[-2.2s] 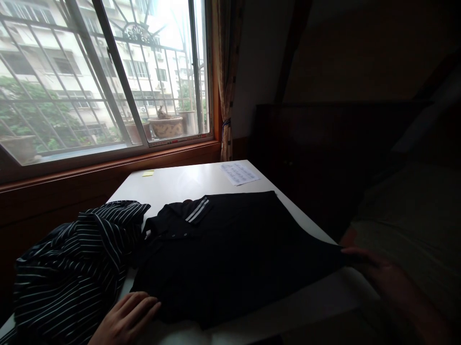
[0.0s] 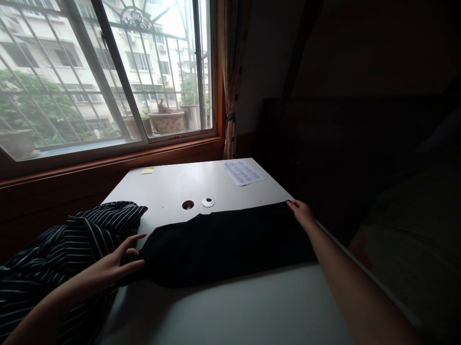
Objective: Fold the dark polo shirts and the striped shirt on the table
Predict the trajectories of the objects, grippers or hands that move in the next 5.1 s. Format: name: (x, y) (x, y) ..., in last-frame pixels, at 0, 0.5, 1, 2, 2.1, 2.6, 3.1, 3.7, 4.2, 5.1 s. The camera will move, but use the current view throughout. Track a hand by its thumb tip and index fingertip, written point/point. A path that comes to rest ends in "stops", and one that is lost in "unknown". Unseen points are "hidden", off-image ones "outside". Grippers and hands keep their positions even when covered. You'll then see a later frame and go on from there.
left hand: (141, 256)/(146, 235) (134, 269)/(139, 260) (132, 272)/(137, 253) (193, 216)/(194, 216) (193, 216)/(194, 216) (207, 232)/(211, 219) (185, 238)/(190, 223) (192, 222)/(192, 219) (191, 222)/(193, 218) (176, 228)/(177, 221)
right hand: (287, 203)/(288, 204) (288, 203)/(289, 205) (288, 206)/(289, 207) (290, 197)/(290, 197) (290, 198)/(290, 198) (249, 214)/(247, 205) (267, 217)/(267, 207) (289, 208)/(290, 207) (297, 207)/(293, 206) (287, 210)/(292, 205)

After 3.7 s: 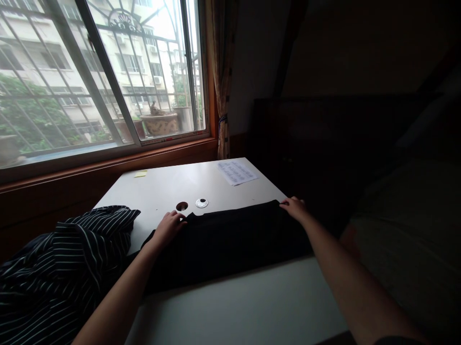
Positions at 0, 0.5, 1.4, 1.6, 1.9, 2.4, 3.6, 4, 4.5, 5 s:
left hand: (185, 223)/(186, 220) (184, 223)/(186, 219) (169, 230)/(170, 223) (152, 245)/(151, 236) (141, 257)/(140, 245) (143, 252)/(144, 241) (182, 218)/(183, 219) (185, 218)/(185, 214) (155, 290)/(164, 269) (123, 283)/(129, 286)
right hand: (281, 204)/(281, 204) (287, 204)/(284, 202) (278, 206)/(283, 202) (283, 210)/(288, 206) (297, 223)/(293, 209) (304, 235)/(299, 220) (289, 197)/(289, 198) (282, 199)/(284, 200) (308, 235)/(306, 224) (309, 236)/(308, 225)

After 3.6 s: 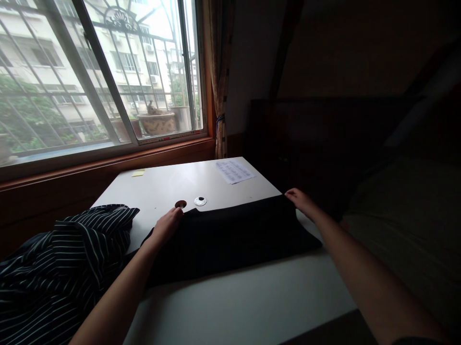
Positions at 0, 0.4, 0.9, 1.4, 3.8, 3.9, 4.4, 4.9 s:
dark polo shirt: (225, 240) (225, 239) (224, 239) (221, 242) (224, 248) (224, 249) (188, 250) (186, 256)
left hand: (182, 216)/(182, 217) (184, 216)/(184, 212) (156, 286)/(165, 265) (124, 279)/(130, 282) (143, 271)/(151, 252) (141, 271)/(148, 250) (137, 268)/(146, 258) (134, 260)/(132, 252)
right hand: (285, 194)/(285, 195) (279, 196)/(280, 197) (303, 230)/(301, 220) (304, 231)/(303, 221) (304, 208)/(306, 209) (294, 205)/(296, 205) (150, 247)/(149, 239) (222, 238)/(222, 224)

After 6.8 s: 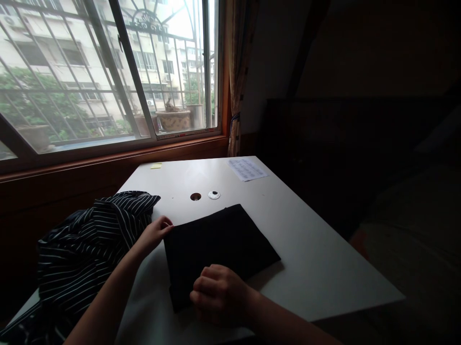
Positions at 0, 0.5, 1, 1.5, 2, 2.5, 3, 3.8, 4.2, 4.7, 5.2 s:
dark polo shirt: (215, 252) (216, 256) (215, 255) (216, 254) (216, 255) (216, 255) (219, 253) (216, 254) (216, 254) (221, 242) (223, 232)
left hand: (175, 226)/(172, 227) (202, 248)/(207, 232) (205, 254)/(199, 233) (194, 247)/(188, 231) (206, 225)/(208, 217) (211, 225)/(209, 219) (200, 233)/(195, 222) (185, 217)/(184, 213) (191, 214)/(191, 206) (181, 219)/(180, 217) (169, 251)/(168, 250)
right hand: (194, 305)/(197, 302) (215, 247)/(209, 237) (219, 225)/(217, 211) (241, 216)/(241, 206) (264, 230)/(259, 224) (268, 248)/(271, 248) (248, 212)/(248, 212) (210, 248)/(204, 235) (230, 308)/(217, 273) (264, 257)/(252, 255) (267, 221)/(254, 218)

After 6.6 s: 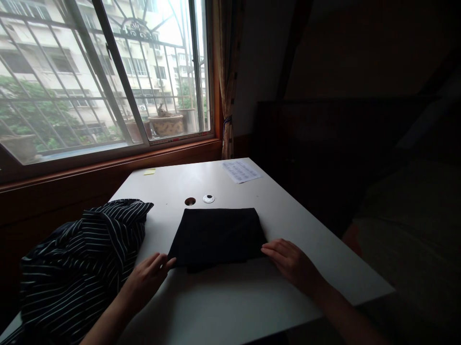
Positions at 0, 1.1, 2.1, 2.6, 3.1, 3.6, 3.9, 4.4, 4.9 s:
dark polo shirt: (218, 237) (219, 243) (218, 243) (234, 235) (277, 238) (276, 237) (277, 237) (284, 232) (288, 225)
left hand: (166, 268)/(177, 261) (192, 246)/(199, 239) (189, 224)/(189, 212) (216, 264)/(228, 249) (190, 248)/(197, 242) stops
right hand: (274, 255)/(261, 252) (260, 241)/(250, 235) (236, 219)/(236, 210) (254, 217)/(261, 214) (302, 242)/(313, 242) (232, 228)/(234, 213) (231, 233)/(230, 219) (240, 221)/(239, 211) (247, 213)/(245, 205)

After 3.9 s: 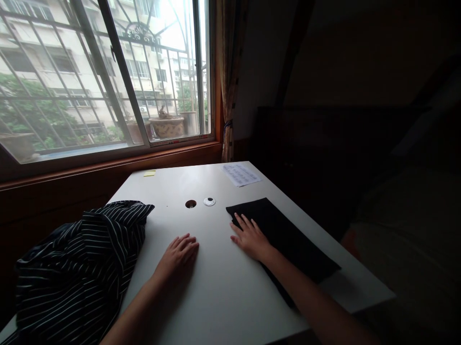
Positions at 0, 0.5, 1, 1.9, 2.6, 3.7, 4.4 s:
dark polo shirt: (278, 241) (284, 236) (288, 229) (291, 228) stops
left hand: (192, 253)/(199, 247) (192, 254)/(199, 247) (192, 254)/(199, 247) (192, 254)/(199, 246) (191, 255)/(199, 247) (191, 255)/(199, 247) (120, 243)/(109, 227)
right hand: (232, 237)/(231, 223) (241, 225)/(240, 214) (248, 216)/(246, 208) (258, 233)/(249, 225) (261, 233)/(258, 221) (266, 243)/(260, 231) (279, 237)/(271, 231)

